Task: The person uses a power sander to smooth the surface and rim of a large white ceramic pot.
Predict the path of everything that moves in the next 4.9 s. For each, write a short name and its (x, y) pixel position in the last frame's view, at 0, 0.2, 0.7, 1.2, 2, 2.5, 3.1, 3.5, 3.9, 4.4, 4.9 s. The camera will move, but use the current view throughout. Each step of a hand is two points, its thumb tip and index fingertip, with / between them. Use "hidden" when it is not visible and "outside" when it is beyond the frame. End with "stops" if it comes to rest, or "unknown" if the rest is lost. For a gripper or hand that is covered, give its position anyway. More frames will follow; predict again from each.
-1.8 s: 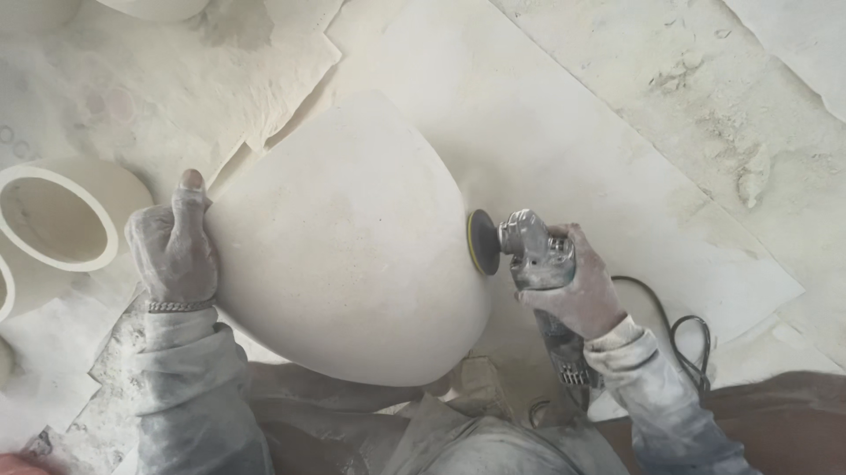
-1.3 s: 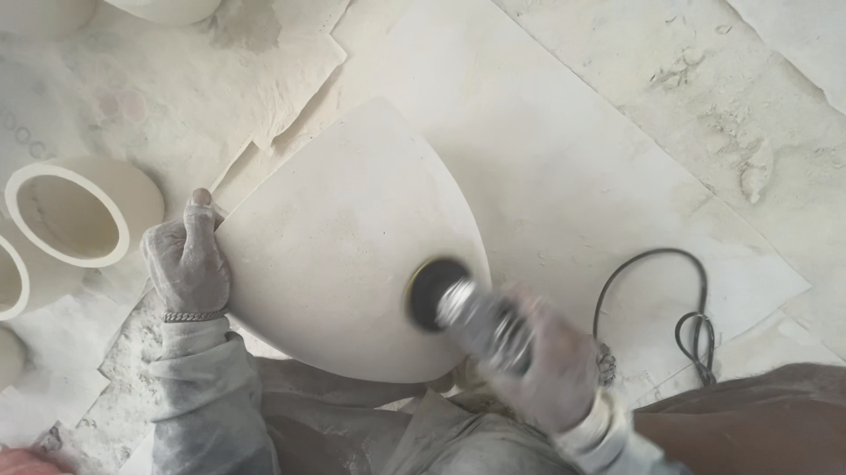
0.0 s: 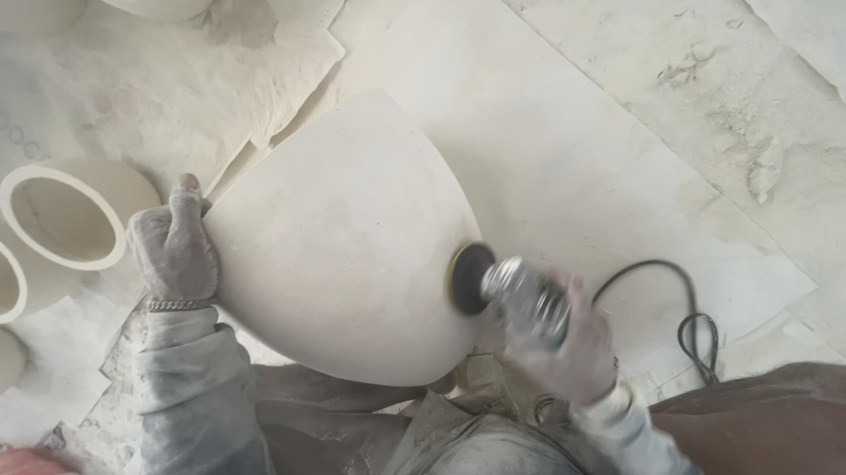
large white ceramic pot: (349, 245) (352, 249) (362, 260) (360, 265) (359, 271) (350, 267) (348, 271) (343, 272) (330, 284) (325, 282) (328, 278)
corded power sander with yellow-edged disc: (533, 305) (539, 299) (543, 278) (515, 313) (537, 275) (514, 312) (514, 300) (465, 356) (524, 266) (522, 287) (469, 359)
left hand: (186, 180)/(210, 241) (187, 186)/(215, 243) (189, 209)/(226, 258) (194, 224)/(229, 278) (193, 246)/(235, 287) (184, 254)/(229, 300) (182, 267)/(222, 307) (177, 269)/(213, 313) (161, 270)/(221, 298) (177, 272)/(211, 301) (178, 265)/(230, 293)
right hand: (504, 332)/(537, 280) (507, 323)/(535, 269) (513, 310)/(547, 243) (490, 344)/(518, 279) (502, 314)/(543, 245) (490, 339)/(515, 272) (486, 330)/(511, 259) (451, 371)/(480, 285) (502, 304)/(528, 233) (497, 317)/(525, 256) (468, 338)/(485, 296)

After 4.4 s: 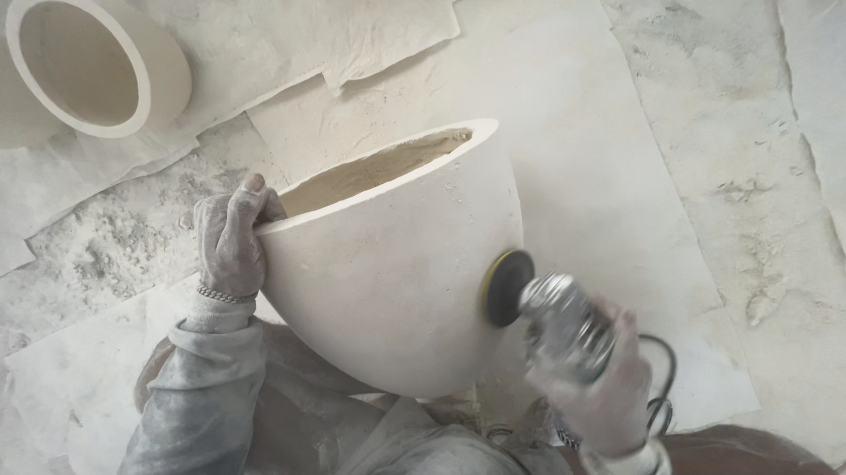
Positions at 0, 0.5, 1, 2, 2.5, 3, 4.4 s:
corded power sander with yellow-edged disc: (570, 332) (508, 384) (502, 371) (591, 280) (580, 287) (515, 331) (586, 234)
left hand: (254, 190)/(271, 233) (262, 184)/(293, 232) (269, 192)/(298, 235) (260, 202)/(282, 235) (266, 207)/(274, 239) (268, 214)/(276, 239) (267, 218)/(273, 235)
right hand: (534, 351)/(583, 306) (513, 364)/(542, 330) (489, 348)/(583, 298) (553, 310)/(600, 253) (540, 316)/(592, 255) (507, 346)/(558, 269) (540, 263)/(583, 194)

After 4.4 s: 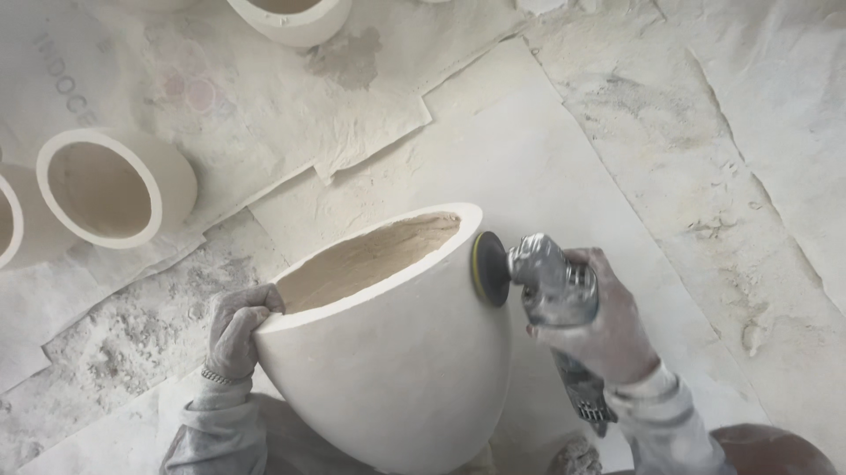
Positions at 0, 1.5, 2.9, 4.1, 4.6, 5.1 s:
large white ceramic pot: (386, 338) (389, 337) (461, 400) (441, 353) (462, 341) (407, 301)
corded power sander with yellow-edged disc: (560, 296) (562, 268) (768, 438) (771, 425) (746, 414) (676, 377)
left hand: (267, 314)/(274, 328) (270, 309)/(279, 322) (609, 363)/(550, 352) (580, 317)/(540, 291) (570, 260)/(516, 246) (388, 178)/(311, 207)
right hand: (523, 326)/(552, 258) (531, 298)/(555, 235) (729, 410)/(782, 401) (759, 401)/(810, 400) (736, 389)/(790, 386) (650, 374)/(688, 348)

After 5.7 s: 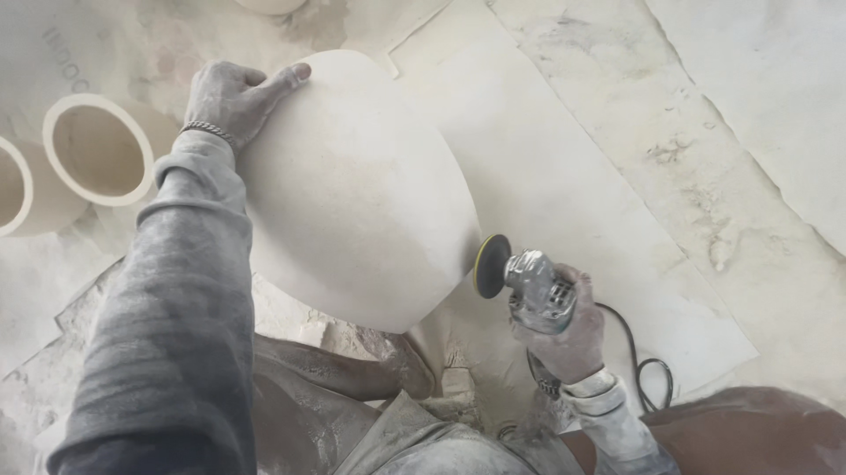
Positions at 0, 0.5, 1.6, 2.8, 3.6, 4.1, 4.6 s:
large white ceramic pot: (353, 194) (364, 183) (362, 183) (331, 209) (321, 219) (329, 215) (331, 210)
corded power sander with yellow-edged disc: (542, 300) (492, 331) (535, 292) (507, 312) (505, 311) (520, 309) (506, 339)
left hand: (304, 71)/(238, 110) (316, 54)/(249, 84) (302, 67)/(238, 108) (220, 136)/(180, 186) (208, 148)/(175, 199) (236, 131)/(189, 189) (225, 135)/(182, 194)
right hand: (513, 316)/(554, 271) (478, 339)/(517, 295) (507, 307)/(536, 267) (483, 330)/(510, 293) (477, 338)/(507, 290) (492, 330)/(526, 292) (482, 353)/(516, 311)

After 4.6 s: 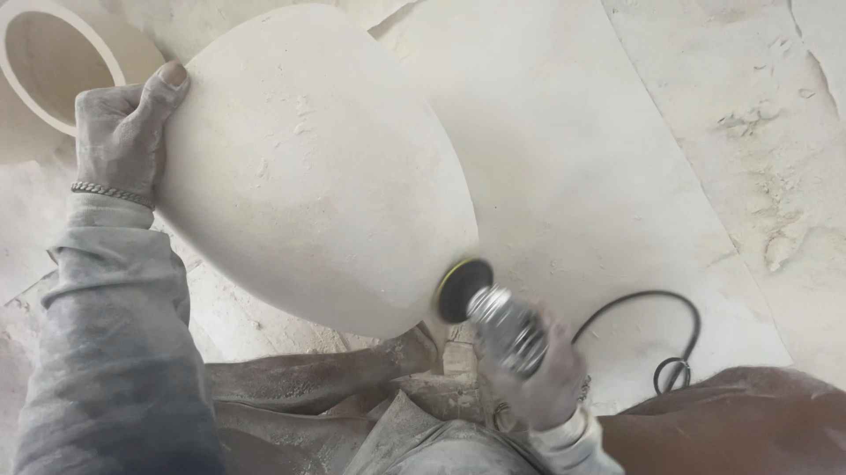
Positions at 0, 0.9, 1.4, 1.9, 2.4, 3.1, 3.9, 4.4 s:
large white ceramic pot: (317, 172) (316, 177) (324, 164) (327, 168) (336, 160) (339, 165) (355, 172) (398, 156)
corded power sander with yellow-edged disc: (510, 332) (526, 315) (551, 302) (519, 332) (457, 371) (466, 372) (536, 315) (503, 350)
left hand: (179, 70)/(128, 145) (180, 74)/(143, 148) (234, 28)/(167, 107) (223, 46)/(161, 122) (239, 38)/(172, 113) (257, 40)/(184, 110) (297, 34)/(211, 95) outside/(262, 52)
right hand: (482, 344)/(525, 305) (488, 341)/(527, 287) (518, 320)/(567, 282) (489, 336)/(531, 296) (478, 362)/(512, 325) (460, 362)/(498, 325) (494, 331)/(543, 292) (479, 350)/(526, 312)

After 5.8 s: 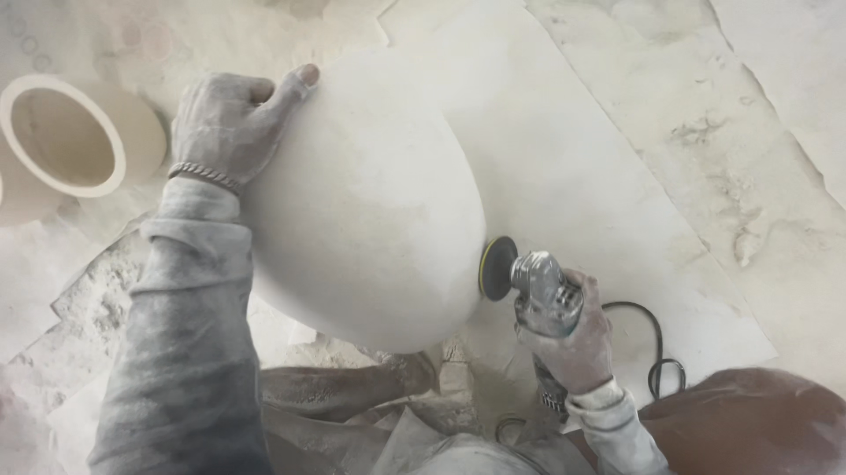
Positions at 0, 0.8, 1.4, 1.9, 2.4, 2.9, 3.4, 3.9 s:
large white ceramic pot: (364, 202) (363, 201) (367, 214) (361, 219) (338, 232) (317, 238) (319, 230) (325, 243)
corded power sander with yellow-edged disc: (547, 300) (493, 356) (492, 354) (541, 290) (526, 295) (494, 327) (428, 386) (477, 354)
left hand: (310, 64)/(239, 121) (311, 75)/(238, 134) (317, 89)/(245, 148) (306, 110)/(262, 166) (268, 136)/(204, 190) (223, 151)/(170, 212) (248, 121)/(188, 183) (279, 135)/(210, 192)
right hand: (514, 322)/(564, 275) (471, 356)/(521, 309) (467, 355)/(510, 314) (508, 314)/(540, 267) (496, 315)/(533, 269) (461, 344)/(501, 298) (432, 385)/(459, 338) (454, 348)/(490, 317)

